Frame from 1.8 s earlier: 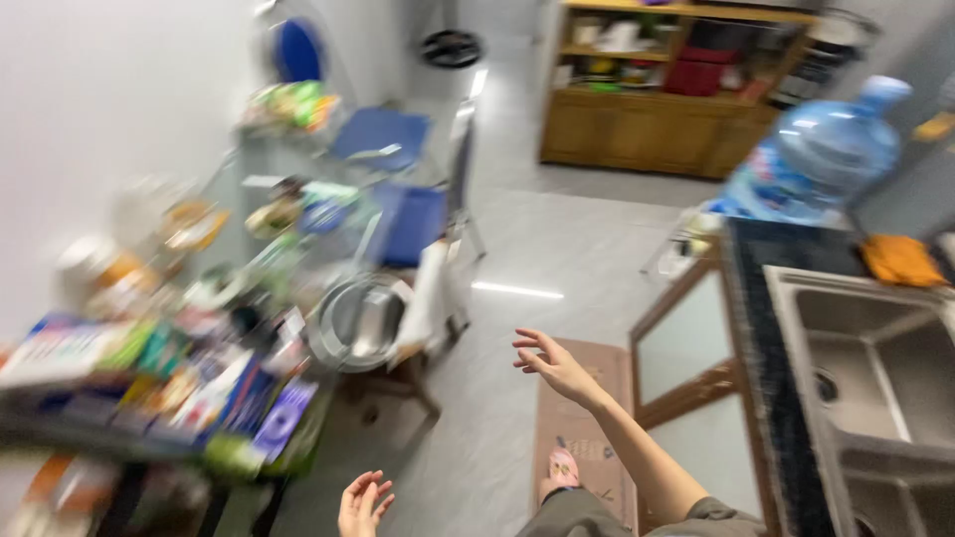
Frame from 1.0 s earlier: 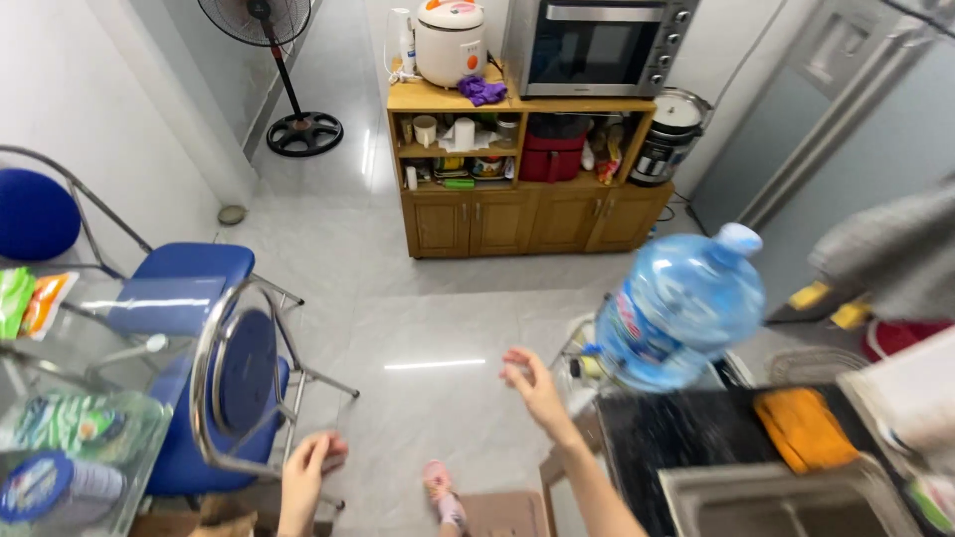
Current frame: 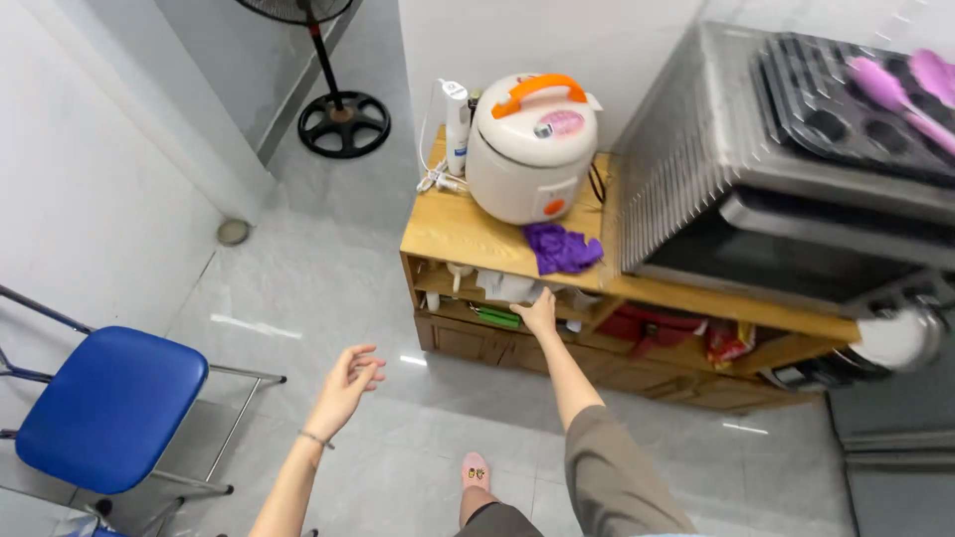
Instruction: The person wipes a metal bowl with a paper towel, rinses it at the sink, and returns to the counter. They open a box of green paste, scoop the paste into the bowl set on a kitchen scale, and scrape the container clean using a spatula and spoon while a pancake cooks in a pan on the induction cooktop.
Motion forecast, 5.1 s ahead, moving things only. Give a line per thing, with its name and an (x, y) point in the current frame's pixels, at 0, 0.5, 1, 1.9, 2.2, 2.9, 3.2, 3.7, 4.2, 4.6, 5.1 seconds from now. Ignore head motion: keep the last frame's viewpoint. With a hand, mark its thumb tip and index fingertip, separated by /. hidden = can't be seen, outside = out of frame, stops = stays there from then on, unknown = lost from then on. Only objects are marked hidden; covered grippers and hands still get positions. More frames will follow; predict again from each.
white paper roll: (530, 294) (489, 315) (452, 342) (514, 353) (512, 351) (502, 355) (520, 326) hidden hidden hidden hidden
white paper towel sheet: hidden hidden (377, 325) (247, 364) (417, 334) (398, 354) (240, 388) outside outside outside hidden
left hand: (371, 365)/(373, 348) (388, 368)/(388, 370) (371, 319)/(368, 301) (174, 330)/(163, 309) (486, 380)/(480, 335) (370, 362)/(377, 356) (229, 403)/(236, 395) outside outside outside unknown
right hand: (510, 305)/(548, 284) (492, 312)/(505, 295) (473, 320)/(445, 316) (532, 338)/(508, 334) (545, 334)/(514, 325) (519, 344)/(482, 340) (513, 330)/(533, 315) (475, 371)/(495, 346) outside outside unknown

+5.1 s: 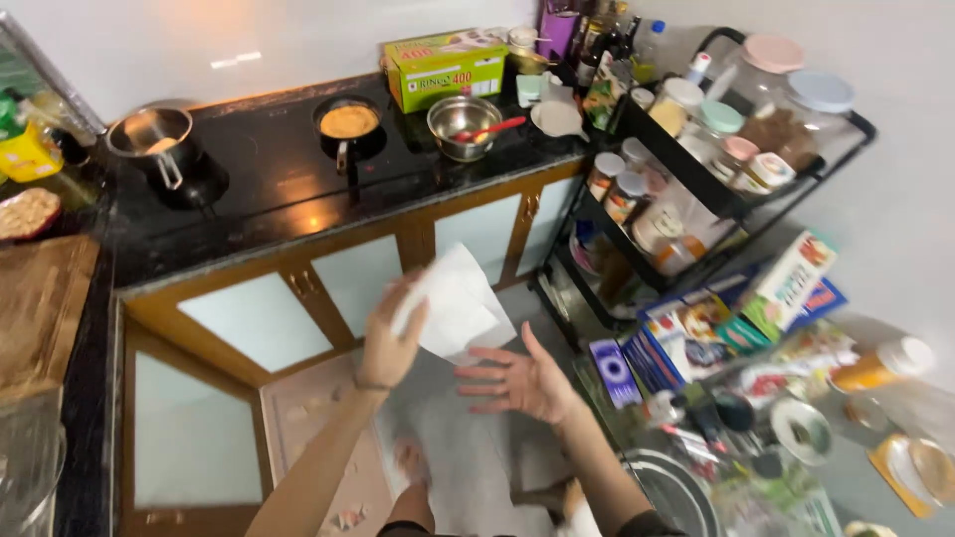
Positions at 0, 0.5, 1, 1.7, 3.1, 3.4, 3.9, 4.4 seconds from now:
white paper towel sheet: (455, 306) (466, 223) (578, 143) (518, 54) (485, 63) (487, 42) (479, 11) (473, 39)
red silicone spatula: (489, 130) (489, 130) (489, 130) (453, 66) (436, 44) (451, 31) (460, 31) (468, 29)
left hand: (425, 303)/(423, 278) (454, 203)/(461, 206) (492, 125)/(500, 134) (452, 93)/(453, 97) (430, 76)/(436, 80) (438, 66)/(445, 70) (450, 67)/(456, 70) (463, 59)/(464, 63)
right hand: (528, 319)/(469, 345) (483, 214)/(473, 220) (588, 137)/(585, 140) (521, 50)/(518, 55) (503, 46)/(488, 56) (508, 27)/(490, 33) outside (473, 41)/(469, 43)

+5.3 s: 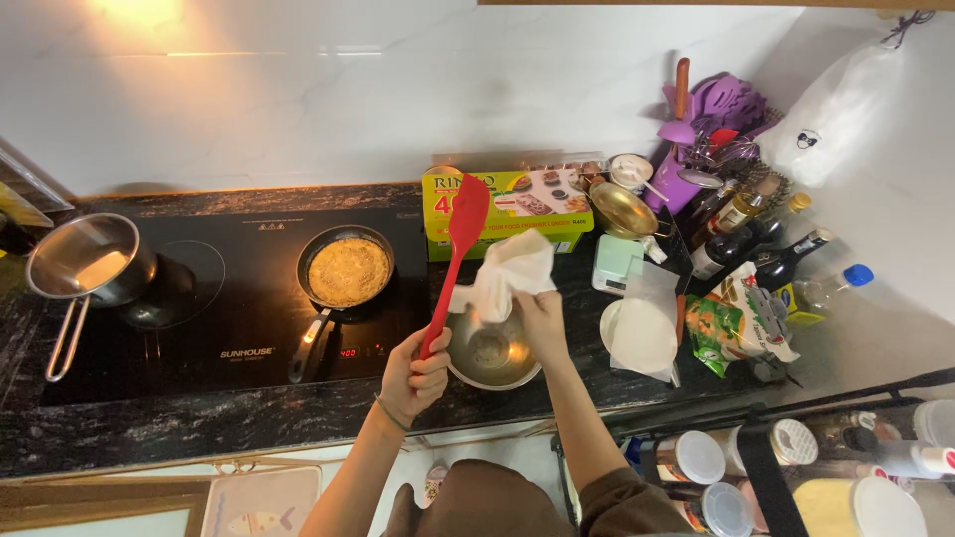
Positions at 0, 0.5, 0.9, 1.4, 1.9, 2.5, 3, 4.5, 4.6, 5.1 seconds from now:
white paper towel sheet: (512, 272) (539, 244) (551, 245) (546, 274) (568, 237) (525, 275) (600, 240) (611, 222) (601, 241) (533, 255)
red silicone spatula: (455, 257) (493, 312) (509, 306) (484, 303) (462, 297) (447, 298) (439, 281) (475, 283) (451, 295) (459, 264)
left hand: (429, 325)/(425, 348) (473, 354)/(470, 362) (484, 361)/(474, 364) (437, 348)/(429, 354) (402, 360)/(391, 353) (377, 339)/(397, 315) (377, 337)/(380, 310) (415, 369)/(420, 336) (405, 372)/(405, 346) (419, 347)/(435, 325)
right hand: (513, 288)/(505, 278) (532, 246)/(522, 238) (551, 237)/(543, 228) (548, 259)/(538, 260) (575, 245)/(568, 235) (529, 273)/(525, 236) (621, 246)/(610, 220) (618, 209)/(604, 213) (613, 219)/(598, 223) (535, 258)/(532, 240)

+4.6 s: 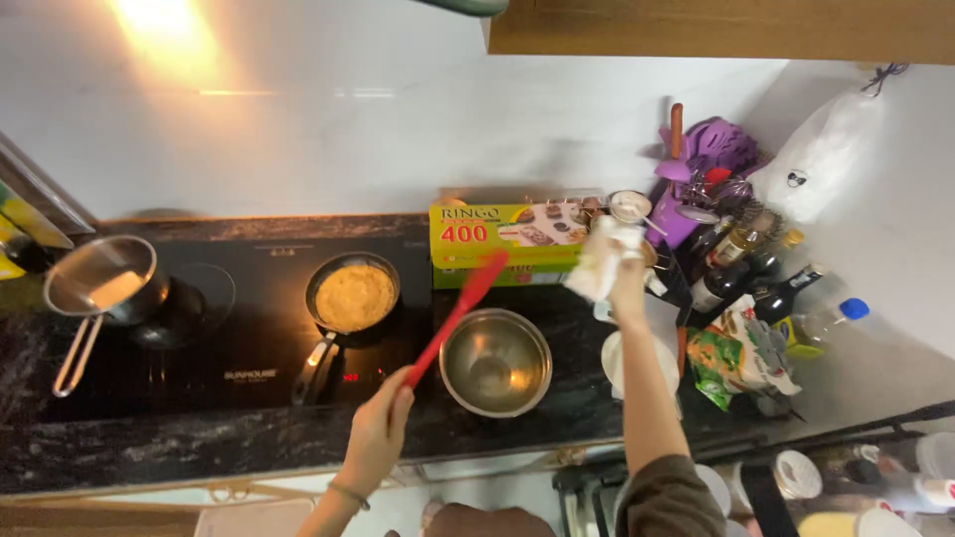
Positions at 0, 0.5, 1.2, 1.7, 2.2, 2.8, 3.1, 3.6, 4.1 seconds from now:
white paper towel sheet: (604, 260) (538, 272) (532, 257) (506, 264) (476, 309) (502, 286) (533, 285) (636, 317) (607, 343)
red silicone spatula: (458, 310) (466, 280) (462, 278) (484, 293) (483, 269) (510, 287) (508, 298) (559, 344) (560, 339)
left hand: (412, 385)/(412, 360) (426, 360)/(442, 340) (447, 357)/(465, 345) (464, 359)/(475, 338) (463, 352)/(474, 342) (468, 356)/(461, 330) (459, 360)/(455, 336) (550, 399)/(544, 371) (502, 366)/(489, 335)
right hand: (616, 238)/(602, 242) (540, 275)/(537, 258) (517, 265)/(524, 243) (513, 268)/(507, 248) (482, 322)/(473, 305) (499, 299)/(494, 276) (538, 288)/(525, 275) (657, 313)/(637, 297) (626, 345)/(607, 328)

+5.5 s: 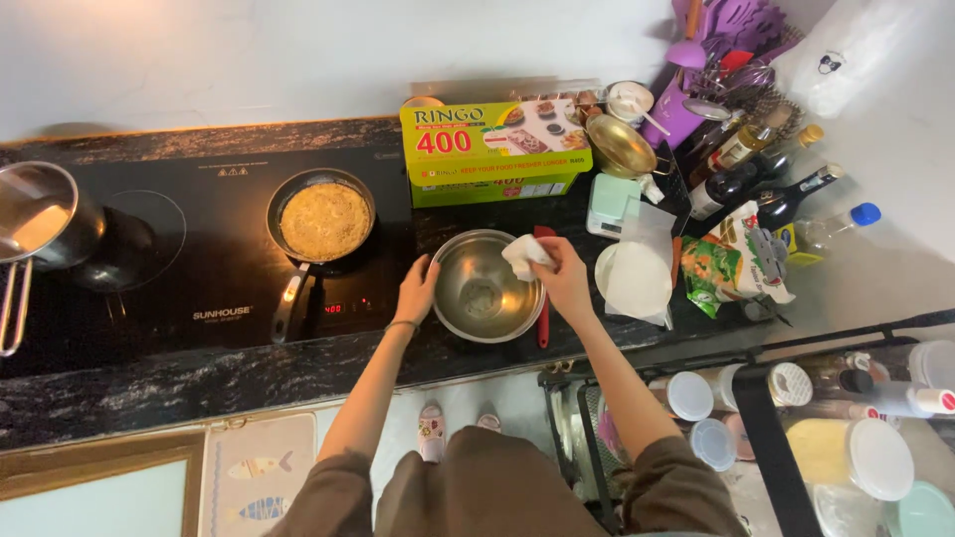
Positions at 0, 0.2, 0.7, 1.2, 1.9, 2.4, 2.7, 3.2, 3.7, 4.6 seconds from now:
white paper towel sheet: (525, 255) (504, 271) (492, 269) (483, 267) (479, 296) (467, 296) (456, 329) (467, 282) (463, 280) (445, 283)
left hand: (435, 264)/(426, 254) (446, 264)/(446, 256) (449, 267)/(452, 247) (452, 270)/(456, 253) (454, 271)/(456, 250) (456, 273)/(459, 255) (455, 275)/(460, 255) (435, 266)/(434, 247) (423, 266)/(422, 247) (417, 271)/(416, 254)
right hand: (535, 261)/(539, 239) (520, 275)/(512, 258) (489, 282)/(488, 278) (487, 297)/(486, 293) (494, 311)/(483, 297) (479, 303)/(473, 282) (459, 333)/(451, 322) (474, 297)/(469, 277) (478, 295)/(471, 287) (442, 304)/(445, 308)

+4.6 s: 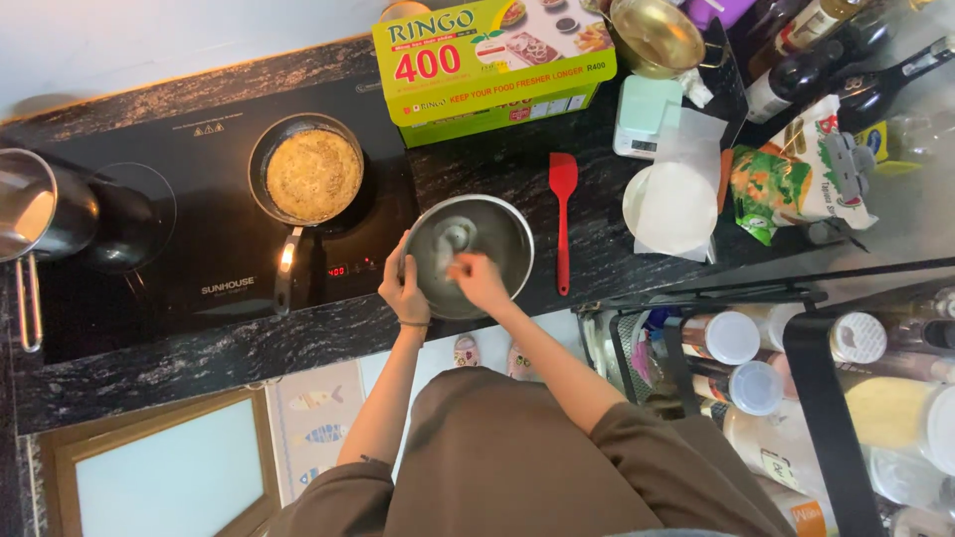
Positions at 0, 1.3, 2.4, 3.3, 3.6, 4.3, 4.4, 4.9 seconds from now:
white paper towel sheet: (449, 254) (441, 229) (448, 249) (467, 243) (474, 240) (480, 276) (472, 250) (472, 257)
stainless steel mixing bowl: (469, 257) (478, 267) (479, 269) (489, 266) stops
left hand: (408, 255)/(404, 236) (419, 241)/(417, 235) (413, 238)/(423, 231) (433, 230)/(436, 222) (431, 228)/(434, 220) (441, 229)/(443, 215) stops
right hand: (448, 277)/(452, 280) (445, 221)/(445, 228) (446, 248)/(452, 253) (452, 286)/(448, 279) (487, 256)/(481, 250) (494, 282)/(478, 280) (494, 262)/(476, 252) (473, 276)/(468, 269)

